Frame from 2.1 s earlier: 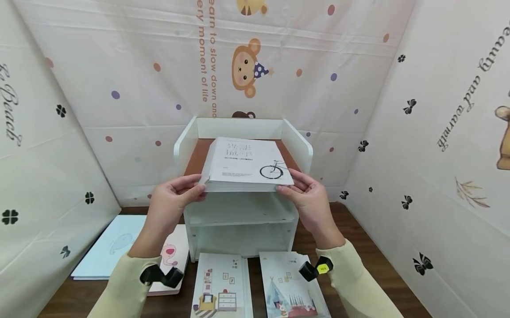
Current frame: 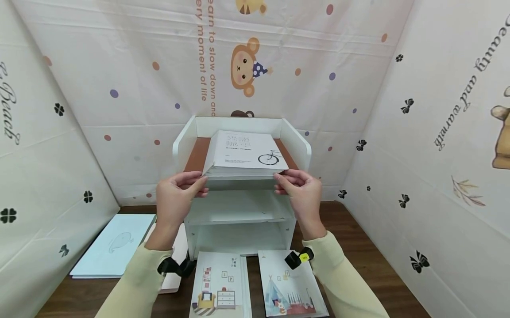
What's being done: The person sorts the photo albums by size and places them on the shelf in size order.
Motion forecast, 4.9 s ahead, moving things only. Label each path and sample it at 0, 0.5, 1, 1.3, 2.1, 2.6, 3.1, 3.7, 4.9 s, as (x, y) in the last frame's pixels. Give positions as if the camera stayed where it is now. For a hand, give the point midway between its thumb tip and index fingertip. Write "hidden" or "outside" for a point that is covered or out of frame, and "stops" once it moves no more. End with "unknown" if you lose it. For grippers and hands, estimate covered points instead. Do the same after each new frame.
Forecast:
left hand: (205, 178) (202, 186) (203, 206) (200, 215) (190, 235) (184, 248) (176, 255) (160, 264) (142, 271)
right hand: (280, 175) (279, 181) (272, 191) (267, 198) (249, 221) (237, 239) (224, 256) (215, 265) (195, 268)

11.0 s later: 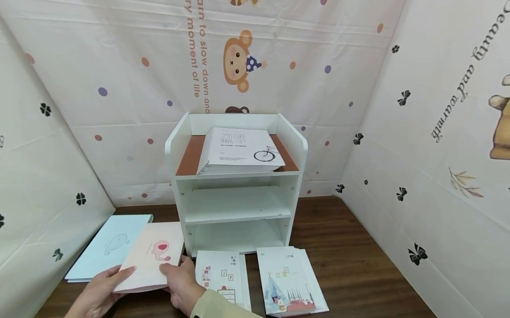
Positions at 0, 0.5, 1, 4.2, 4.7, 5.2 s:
pink elephant photo album: (152, 255) (150, 253) (147, 255) (132, 271) (135, 271) (142, 269)
right hand: (165, 266) (166, 262) (166, 260) (160, 278) (160, 280) (168, 277)

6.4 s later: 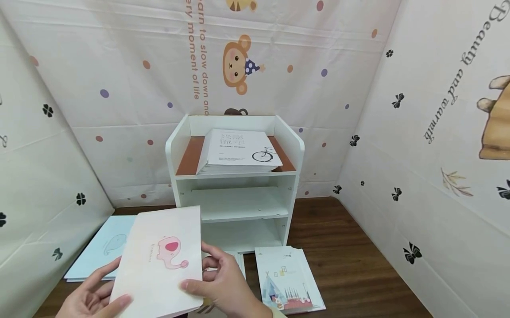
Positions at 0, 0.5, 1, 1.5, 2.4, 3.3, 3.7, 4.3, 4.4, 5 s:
pink elephant photo album: (161, 261) (171, 260) (181, 257) (190, 255) (203, 252) (213, 248) (215, 243) (213, 239) stops
left hand: (123, 276) (137, 273) (149, 268) (157, 266) (171, 262) (183, 258) (186, 253) (185, 248) stops
right hand: (186, 265) (196, 263) (207, 261) (216, 258) (231, 254) (240, 249) (241, 246) (238, 242) stops

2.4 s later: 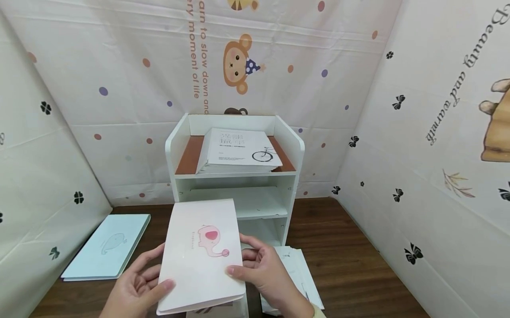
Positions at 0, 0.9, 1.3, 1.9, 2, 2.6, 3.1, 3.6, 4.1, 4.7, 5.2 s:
pink elephant photo album: (202, 253) (212, 248) (214, 244) (212, 239) (212, 238) (211, 237) (211, 234) (211, 228) (210, 220) (209, 216) (210, 215)
left hand: (169, 263) (181, 259) (185, 254) (184, 248) (184, 247) (183, 246) (183, 242) (183, 237) (182, 227) (182, 222) (181, 231)
right hand: (230, 255) (239, 250) (240, 247) (238, 242) (237, 242) (236, 240) (236, 238) (236, 232) (234, 223) (233, 219) (234, 227)

